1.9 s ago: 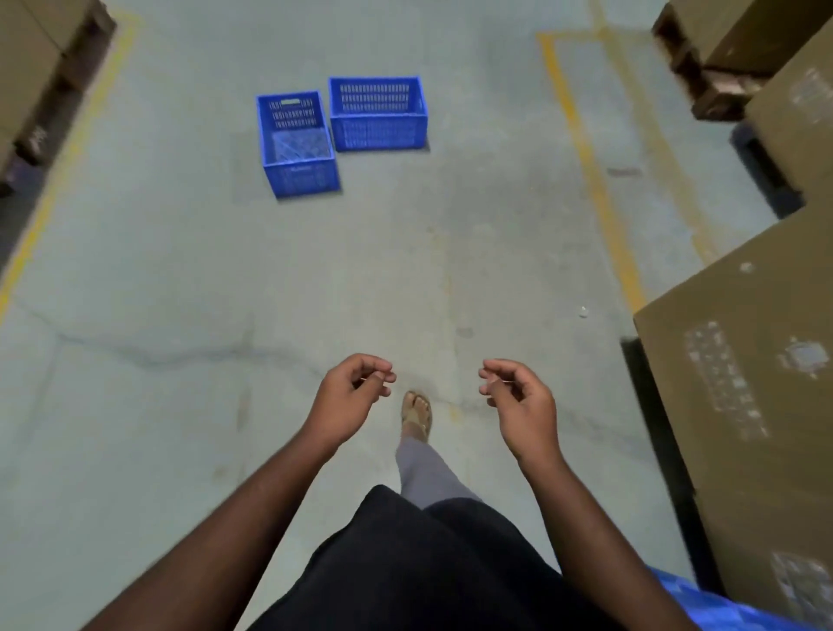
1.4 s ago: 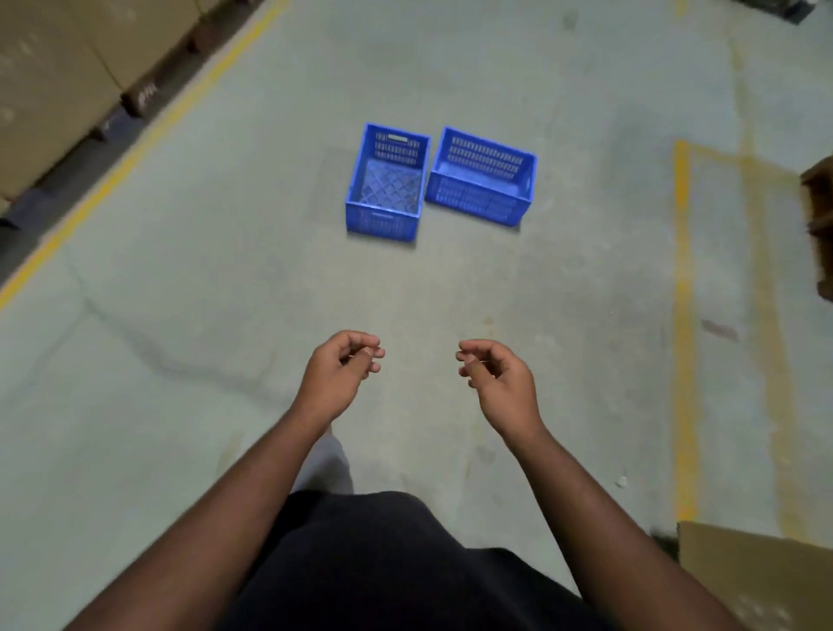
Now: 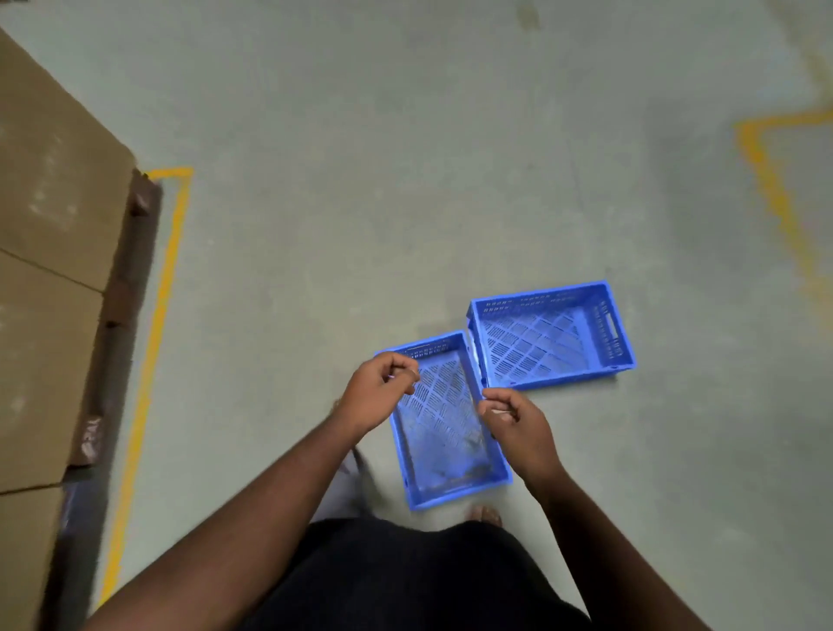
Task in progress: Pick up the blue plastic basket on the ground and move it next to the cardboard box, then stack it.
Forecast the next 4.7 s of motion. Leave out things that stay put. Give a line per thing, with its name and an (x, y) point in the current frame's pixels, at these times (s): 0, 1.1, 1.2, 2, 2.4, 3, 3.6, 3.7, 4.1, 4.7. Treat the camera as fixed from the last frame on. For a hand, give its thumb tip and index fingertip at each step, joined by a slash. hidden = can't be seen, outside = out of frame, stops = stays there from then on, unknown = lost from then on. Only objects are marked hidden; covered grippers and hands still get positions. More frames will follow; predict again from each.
blue plastic basket with dirty base: (442, 423) (440, 413) (439, 412) (388, 447) (389, 527) outside outside outside hidden hidden
left hand: (411, 374)/(418, 373) (418, 365)/(417, 340) (415, 357)/(414, 343) (329, 334)/(348, 320) (348, 352)/(372, 336) outside outside outside unknown
right hand: (481, 409)/(481, 397) (432, 467)/(461, 498) (438, 480)/(449, 499) (425, 605)/(434, 618) outside outside unknown

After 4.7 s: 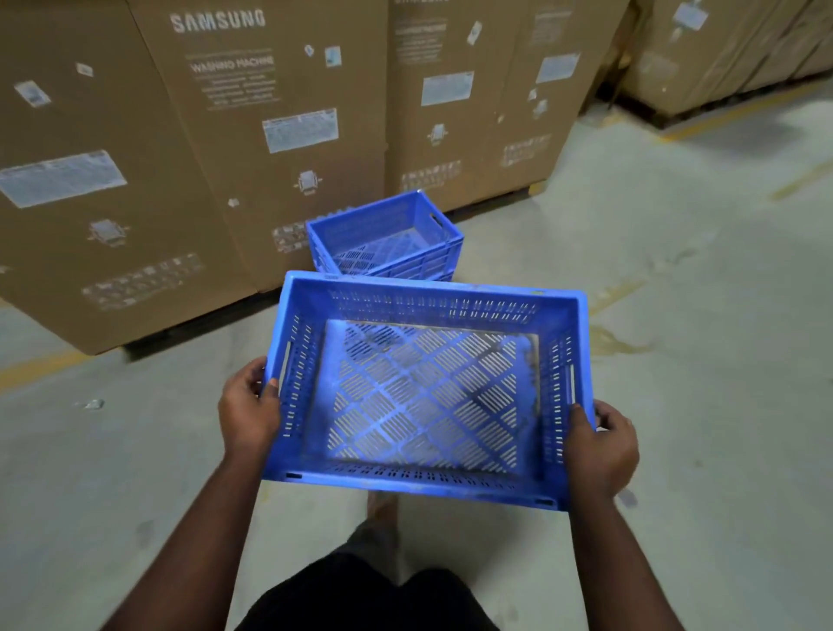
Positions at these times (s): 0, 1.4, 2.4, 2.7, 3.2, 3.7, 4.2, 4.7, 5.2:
blue plastic basket with dirty base: (428, 389) (374, 189) (369, 197) (374, 200) (376, 203) (379, 209) (387, 218) stops
left hand: (271, 385)/(269, 364) (319, 194)/(318, 186) (319, 208)/(309, 207) (323, 213)/(312, 210) (326, 218)/(313, 214) (330, 227)/(315, 224) (335, 234)/(321, 233) stops
right hand: (581, 409)/(590, 405) (449, 152)/(446, 146) (437, 166)/(433, 149) (442, 173)/(440, 153) (445, 176)/(442, 156) (451, 181)/(446, 159) (459, 191)/(454, 167) stops

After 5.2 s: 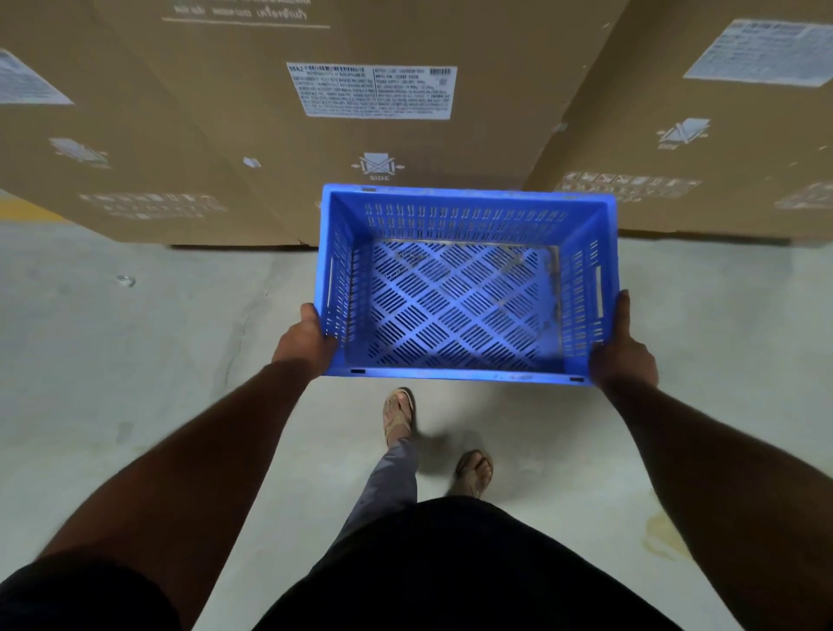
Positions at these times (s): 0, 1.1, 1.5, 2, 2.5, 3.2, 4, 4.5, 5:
left hand: (329, 340)/(313, 324) (334, 329)/(307, 316) (345, 416)/(330, 392) outside outside outside outside outside outside
right hand: (603, 348)/(631, 292) (587, 339)/(633, 301) (544, 401)/(547, 363) outside/(290, 628) outside outside outside outside outside

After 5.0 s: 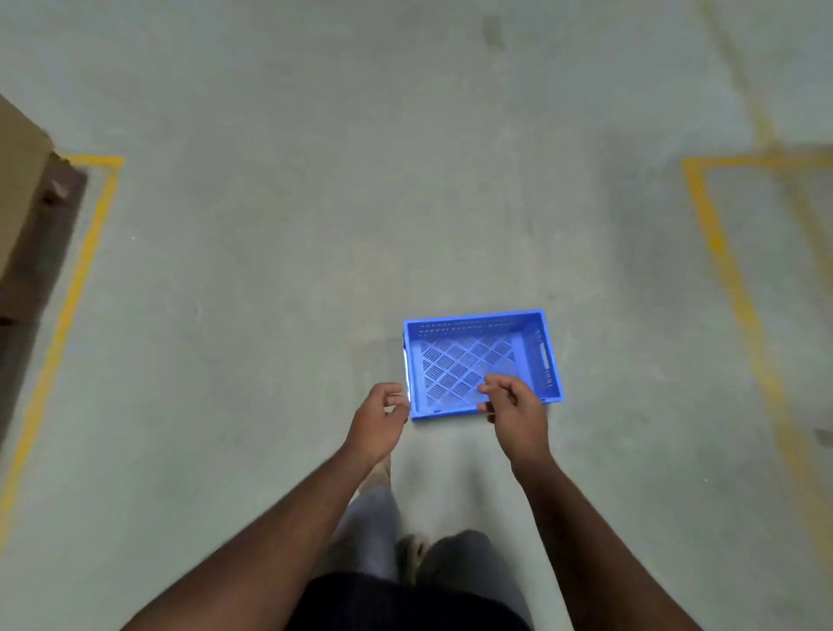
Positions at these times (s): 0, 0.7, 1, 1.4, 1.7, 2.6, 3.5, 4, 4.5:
blue plastic basket: (479, 363) (477, 367) (481, 371) (512, 373) (548, 381) outside hidden hidden hidden
left hand: (403, 408)/(405, 396) (432, 366)/(412, 377) (429, 372)/(425, 373) (425, 360)/(420, 353) (428, 332)/(435, 325) outside unknown
right hand: (491, 393)/(484, 387) (527, 358)/(550, 353) (558, 364)/(559, 365) (620, 379)/(624, 385) (711, 468)/(716, 477) outside unknown

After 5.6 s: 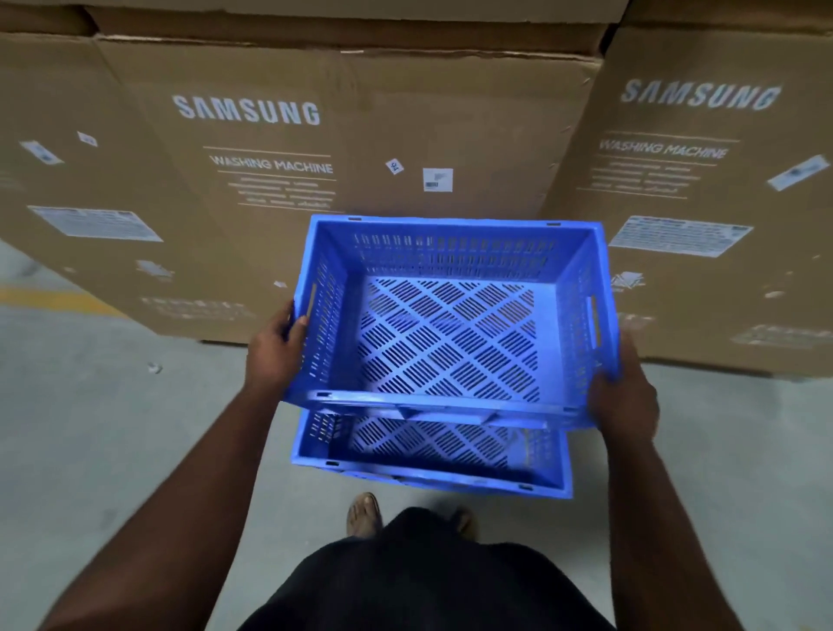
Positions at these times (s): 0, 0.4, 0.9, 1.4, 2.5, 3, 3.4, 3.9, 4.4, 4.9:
blue plastic basket: (452, 323) (441, 309) (437, 315) (440, 326) (430, 345) (436, 383) (435, 412) (440, 391) (435, 394) (433, 397)
left hand: (304, 322)/(295, 307) (294, 303)/(284, 288) (297, 303)/(288, 279) (293, 341)/(298, 332) (312, 396)/(305, 384) (299, 432)/(289, 432) (289, 463)/(285, 464) (301, 438)/(294, 440) (300, 443)/(288, 445) (302, 446)/(296, 438)
right hand: (604, 373)/(623, 332) (589, 361)/(610, 332) (587, 363)/(610, 320) (592, 379)/(619, 334) (530, 417)/(536, 416) (540, 451)/(551, 457) (542, 484)/(555, 487) (544, 461)/(557, 467) (539, 470)/(555, 477) (541, 471)/(557, 479)

